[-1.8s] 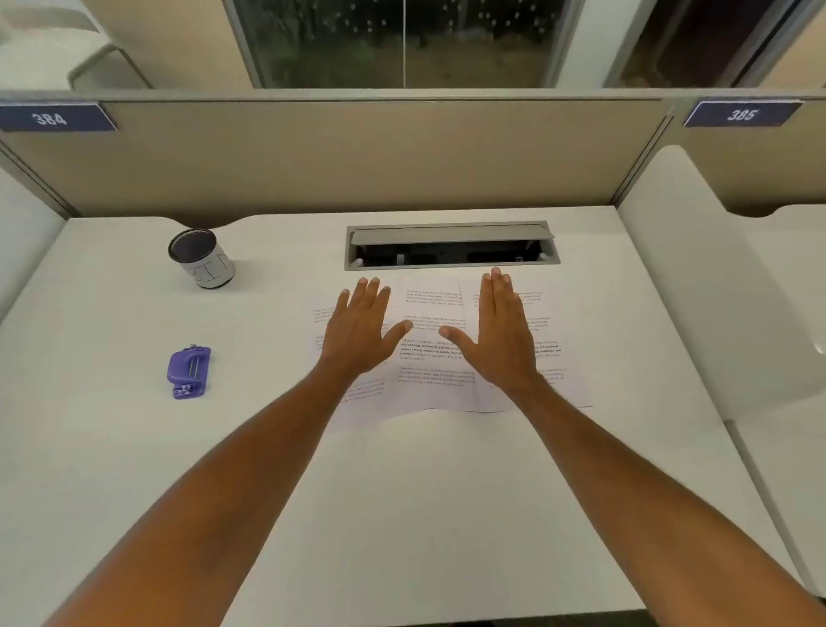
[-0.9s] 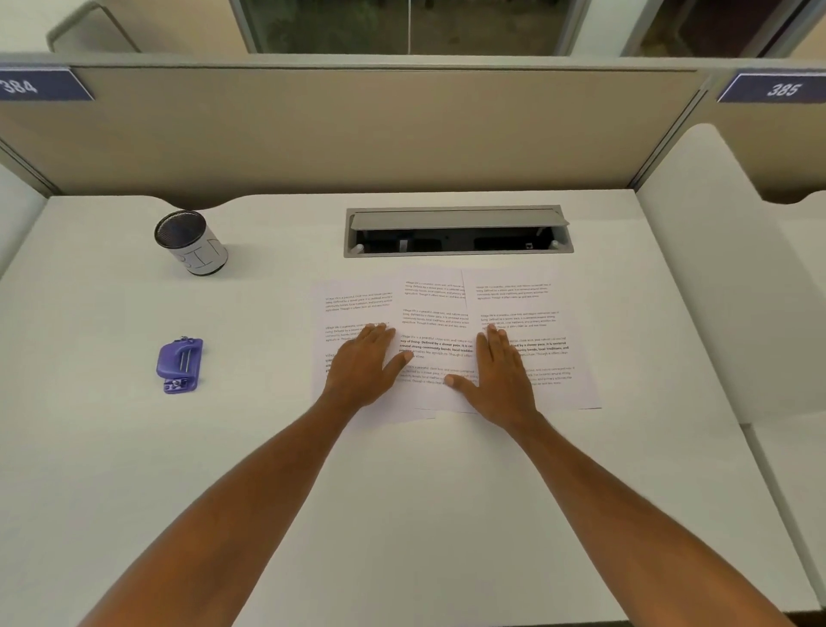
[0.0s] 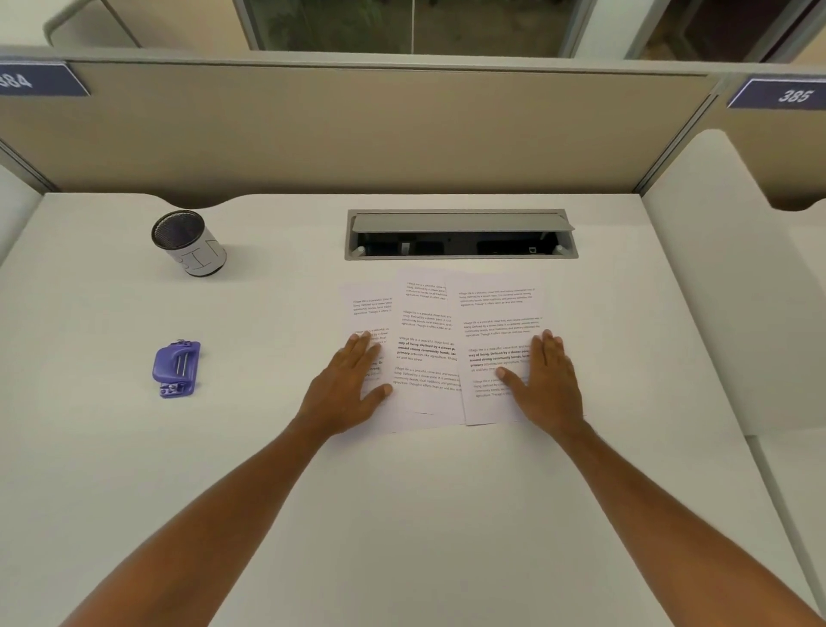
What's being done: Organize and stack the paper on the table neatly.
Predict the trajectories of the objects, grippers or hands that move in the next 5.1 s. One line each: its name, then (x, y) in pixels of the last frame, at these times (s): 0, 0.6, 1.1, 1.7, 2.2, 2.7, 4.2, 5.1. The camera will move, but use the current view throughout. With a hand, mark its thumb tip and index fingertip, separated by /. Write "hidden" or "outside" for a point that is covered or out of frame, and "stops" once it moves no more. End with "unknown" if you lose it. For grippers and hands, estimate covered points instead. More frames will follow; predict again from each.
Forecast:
stack of printed paper sheets: (444, 346) (449, 347) (457, 344) (457, 344) (459, 349) (457, 347) (436, 375) (446, 301)
left hand: (386, 384)/(372, 341) (353, 355)/(355, 342) (385, 366)/(385, 355) (395, 382)/(390, 366) (411, 401)/(404, 378) (422, 419)/(414, 390) (385, 388)/(384, 358) (386, 305)/(391, 278)
right hand: (503, 368)/(543, 336) (510, 354)/(551, 336) (487, 362)/(521, 346) (489, 364)/(529, 349) (482, 363)/(516, 353) (499, 347)/(511, 346) (486, 402)/(482, 366) (477, 320)/(486, 290)

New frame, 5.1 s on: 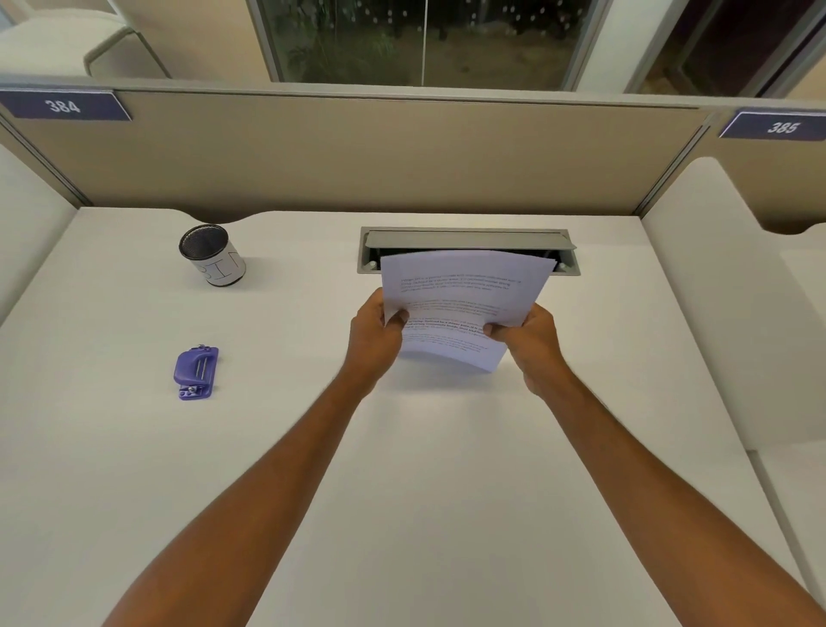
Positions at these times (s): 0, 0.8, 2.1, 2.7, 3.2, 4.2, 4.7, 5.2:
stack of printed paper sheets: (454, 310) (453, 304) (443, 317) (444, 307) (441, 316) (456, 268) (456, 289) (450, 306)
left hand: (398, 314)/(403, 288) (405, 301)/(409, 284) (379, 303)/(381, 293) (380, 314)/(375, 296) (384, 317)/(377, 302) (404, 316)/(393, 295) (408, 309)/(408, 296) (411, 307)/(410, 294)
right hand: (483, 329)/(493, 301) (476, 331)/(483, 304) (513, 321)/(512, 301) (507, 319)/(512, 300) (500, 327)/(505, 310) (488, 308)/(496, 284) (497, 295)/(501, 274) (475, 313)/(483, 296)

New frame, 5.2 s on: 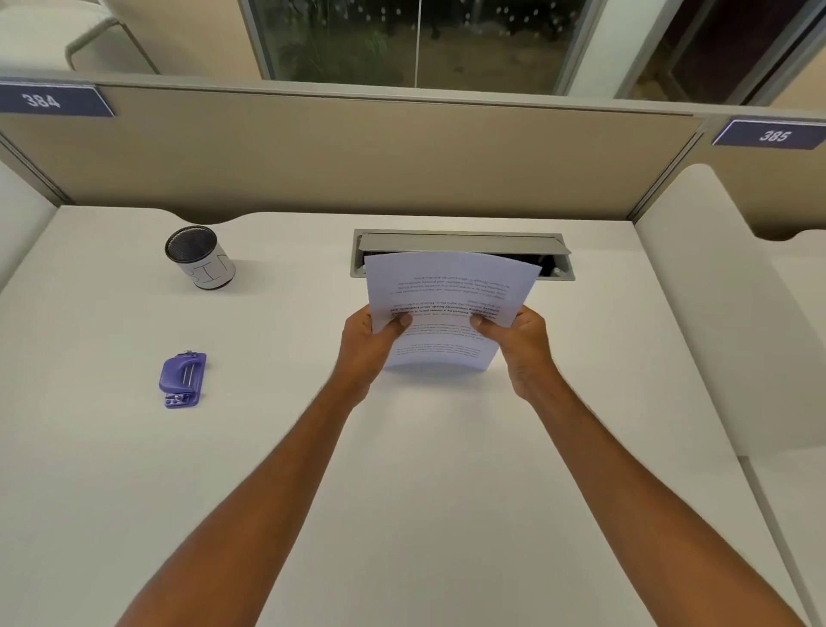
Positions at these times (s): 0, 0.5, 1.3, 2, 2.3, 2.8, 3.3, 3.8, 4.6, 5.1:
stack of printed paper sheets: (445, 313) (447, 311) (420, 268) (439, 311) (437, 332) (441, 330) (424, 292) (441, 290) (457, 337) (444, 353)
left hand: (406, 314)/(405, 301) (409, 315)/(408, 302) (401, 307)/(391, 286) (380, 305)/(375, 293) (381, 324)/(376, 312) (383, 324)/(379, 311) (369, 314)/(363, 300) (395, 335)/(389, 320) (408, 351)/(411, 351) (418, 352)/(416, 343)
right hand: (471, 321)/(479, 303) (468, 326)/(476, 307) (473, 319)/(487, 294) (496, 325)/(506, 304) (490, 340)/(501, 317) (487, 348)/(498, 322) (502, 331)/(506, 318) (463, 324)/(474, 298) (483, 342)/(484, 320) (470, 347)/(472, 327)

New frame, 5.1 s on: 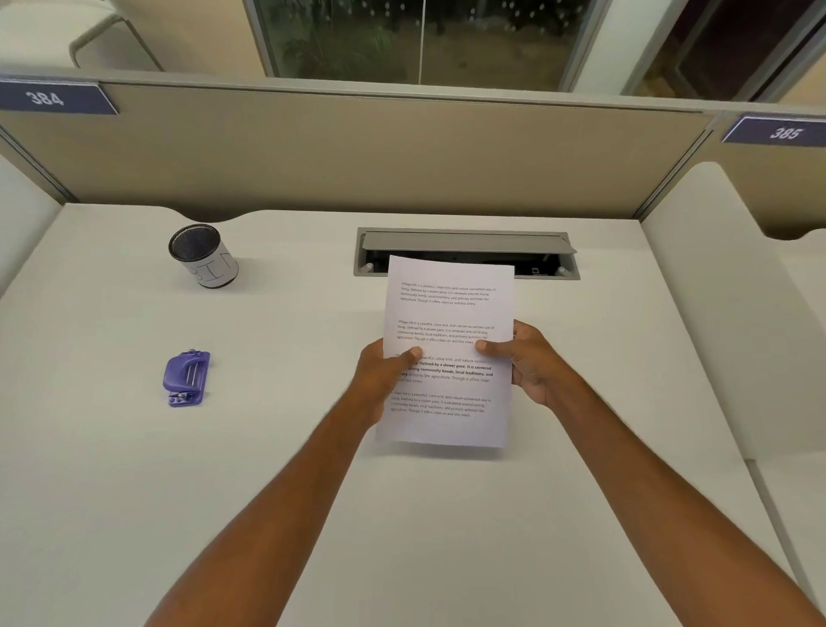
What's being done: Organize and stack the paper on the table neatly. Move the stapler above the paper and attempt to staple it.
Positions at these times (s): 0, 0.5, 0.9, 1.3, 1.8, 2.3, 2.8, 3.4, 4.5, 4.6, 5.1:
stack of printed paper sheets: (448, 353) (441, 356) (440, 354) (435, 353) (429, 356) (430, 354) (465, 357) (491, 370) (487, 379) stops
purple hole punch (stapler): (186, 378) (186, 378) (186, 378) (186, 378) (183, 379) (218, 366) (327, 356) (402, 372) (410, 380) stops
left hand: (422, 352)/(420, 343) (389, 353)/(388, 357) (287, 359)/(292, 351) (181, 350)/(181, 342) (176, 373)/(176, 369) (209, 360)/(210, 356) (319, 350)/(322, 347) (399, 365)/(398, 364) (410, 368)/(395, 364) stops
right hand: (475, 347)/(476, 327) (478, 361)/(480, 349) (471, 363)/(474, 349) (461, 363)/(465, 350) (455, 364)/(458, 350) (457, 362)/(460, 349) (497, 367)/(500, 353) (526, 380)/(528, 368) (522, 386)/(524, 374) stops

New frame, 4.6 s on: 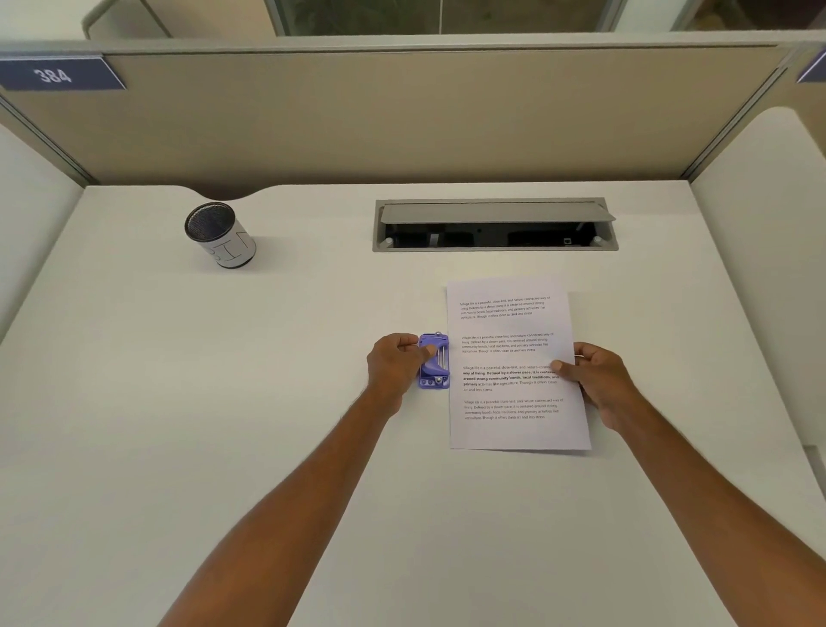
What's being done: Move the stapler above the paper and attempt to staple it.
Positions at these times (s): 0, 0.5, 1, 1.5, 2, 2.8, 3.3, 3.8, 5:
stack of printed paper sheets: (514, 359) (514, 361) (516, 361) (507, 360) (496, 361) stops
left hand: (432, 348)/(417, 344) (432, 348)/(416, 345) (433, 348)/(416, 345) (432, 348)/(415, 344) (433, 349)/(415, 345) (433, 347)/(417, 346) (438, 341)/(393, 324) (441, 349)/(364, 312) (454, 361)/(401, 322)
right hand: (551, 368)/(553, 355) (550, 367)/(554, 355) (553, 369)/(555, 355) (545, 367)/(547, 353) (533, 368)/(536, 355) (533, 374)/(540, 381) (548, 368)/(568, 356) (585, 370)/(591, 356) (581, 368)/(583, 355)

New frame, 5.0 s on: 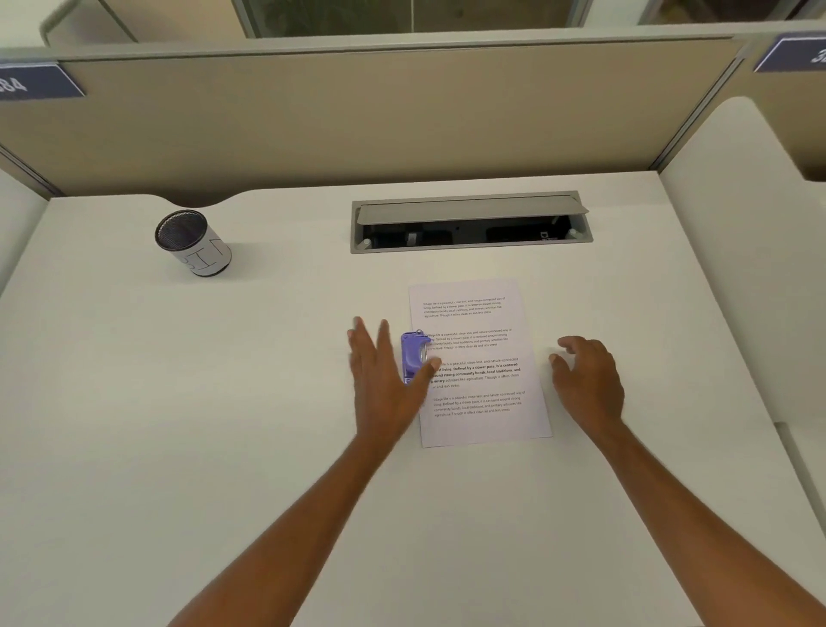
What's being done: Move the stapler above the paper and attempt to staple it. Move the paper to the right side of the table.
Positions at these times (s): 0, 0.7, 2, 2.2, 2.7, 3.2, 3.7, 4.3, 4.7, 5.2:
stack of printed paper sheets: (475, 358) (475, 358) (498, 356) (518, 357) (531, 360) (586, 344) (644, 317) (656, 317) (661, 315) (664, 313)
left hand: (435, 359)/(380, 323) (467, 485)/(453, 451) (442, 413)/(445, 415) (426, 386)/(431, 392) (446, 350)/(446, 357) (503, 328)/(502, 333) (575, 307)/(572, 310) (595, 312)/(589, 314) (589, 312)/(591, 306) (535, 321)/(544, 323)
right hand: (561, 359)/(563, 347) (538, 406)/(548, 390) (543, 369)/(545, 360) (563, 372)/(566, 362) (588, 377)/(593, 364) (643, 361)/(648, 350) (693, 323)/(701, 310) (709, 317)/(706, 312) (706, 316)/(712, 323) (620, 320)/(626, 313)

